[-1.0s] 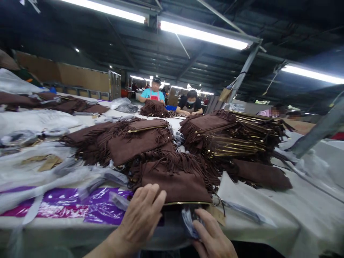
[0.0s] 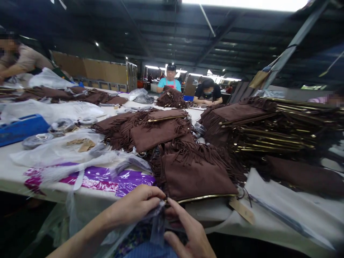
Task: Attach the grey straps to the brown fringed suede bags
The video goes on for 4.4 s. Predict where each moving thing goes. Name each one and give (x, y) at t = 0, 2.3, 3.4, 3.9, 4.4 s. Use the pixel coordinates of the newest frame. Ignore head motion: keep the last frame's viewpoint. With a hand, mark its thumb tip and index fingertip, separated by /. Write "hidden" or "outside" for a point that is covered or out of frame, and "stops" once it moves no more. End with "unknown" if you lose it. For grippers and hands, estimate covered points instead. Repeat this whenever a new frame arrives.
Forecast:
brown fringed suede bag: (196, 178) (195, 171) (209, 160) (188, 137) (167, 115)
left hand: (161, 203)/(170, 206) (181, 194)/(175, 200) (202, 177)/(203, 161) (177, 106)/(177, 114) (166, 132)/(167, 135)
right hand: (167, 234)/(167, 201) (216, 184)/(201, 186) (293, 154)/(279, 162) unknown

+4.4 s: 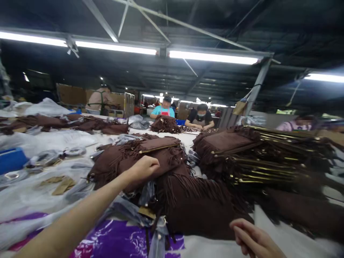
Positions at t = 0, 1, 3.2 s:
brown fringed suede bag: (202, 209) (211, 175) (152, 195)
left hand: (157, 168)/(158, 171) (181, 159)/(180, 151) (63, 214)/(70, 211)
right hand: (229, 230)/(228, 231) (239, 229)/(227, 227) (115, 223)/(116, 230)

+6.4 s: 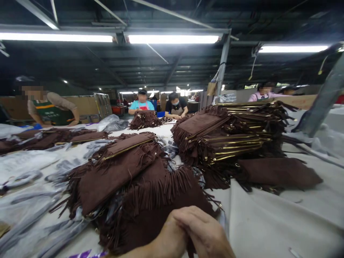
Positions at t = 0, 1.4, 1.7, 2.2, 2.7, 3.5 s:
brown fringed suede bag: (164, 208) (170, 221) (165, 218) (166, 218) (165, 218) (164, 216)
right hand: (182, 221)/(170, 218) (142, 237)/(149, 245) (140, 231)/(143, 241) (141, 231)/(138, 238) (153, 234)/(154, 240) (135, 229)/(140, 234)

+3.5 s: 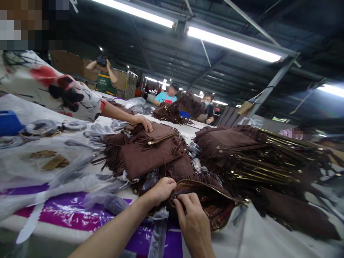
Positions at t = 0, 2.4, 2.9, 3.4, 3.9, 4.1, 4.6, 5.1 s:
brown fringed suede bag: (203, 199) hidden hidden (233, 217) stops
coiled grey strap in plastic wrap: hidden (204, 166) (189, 169) (202, 193) (185, 186) (197, 198) (182, 197) (178, 198)
left hand: (177, 187)/(176, 191) (204, 163)/(205, 165) (191, 149)/(189, 153) (208, 177)/(203, 183) (214, 205)/(209, 204) (219, 223)/(223, 205) (199, 195)/(200, 201) (203, 186)/(199, 194)

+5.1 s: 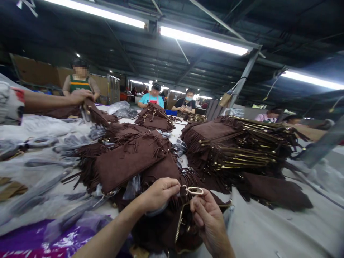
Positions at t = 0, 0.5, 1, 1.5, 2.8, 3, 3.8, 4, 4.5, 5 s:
brown fringed suede bag: (180, 221) (180, 221) (180, 221) (180, 221) (183, 229) (183, 228) (183, 226) (182, 224) stops
coiled grey strap in plastic wrap: (156, 206) (155, 205) (155, 201) (154, 197) (151, 205) (152, 206) (154, 208) stops
left hand: (181, 187)/(177, 197) (183, 194)/(182, 198) (184, 200)/(185, 200) (180, 192)/(182, 195) (193, 214)/(189, 219) (190, 217)/(189, 221) (183, 223)/(190, 210) (182, 220)/(189, 208) (182, 223)/(188, 211) (181, 223)/(189, 215)
right hand: (195, 200)/(196, 195) (187, 198)/(190, 186) (186, 199)/(190, 188) (189, 196)/(193, 187) (196, 180)/(188, 177) (200, 194)/(192, 194) (189, 214)/(188, 220) (187, 216)/(186, 224) stops

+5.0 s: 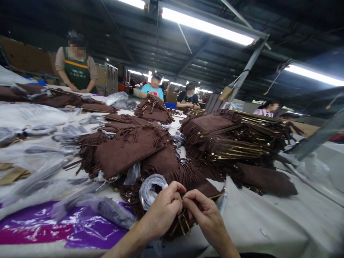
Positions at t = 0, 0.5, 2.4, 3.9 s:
brown fringed suede bag: (182, 201) (181, 197) (180, 189) (174, 207)
left hand: (178, 204)/(186, 197) (178, 201)/(187, 202) (171, 214)/(177, 216) outside

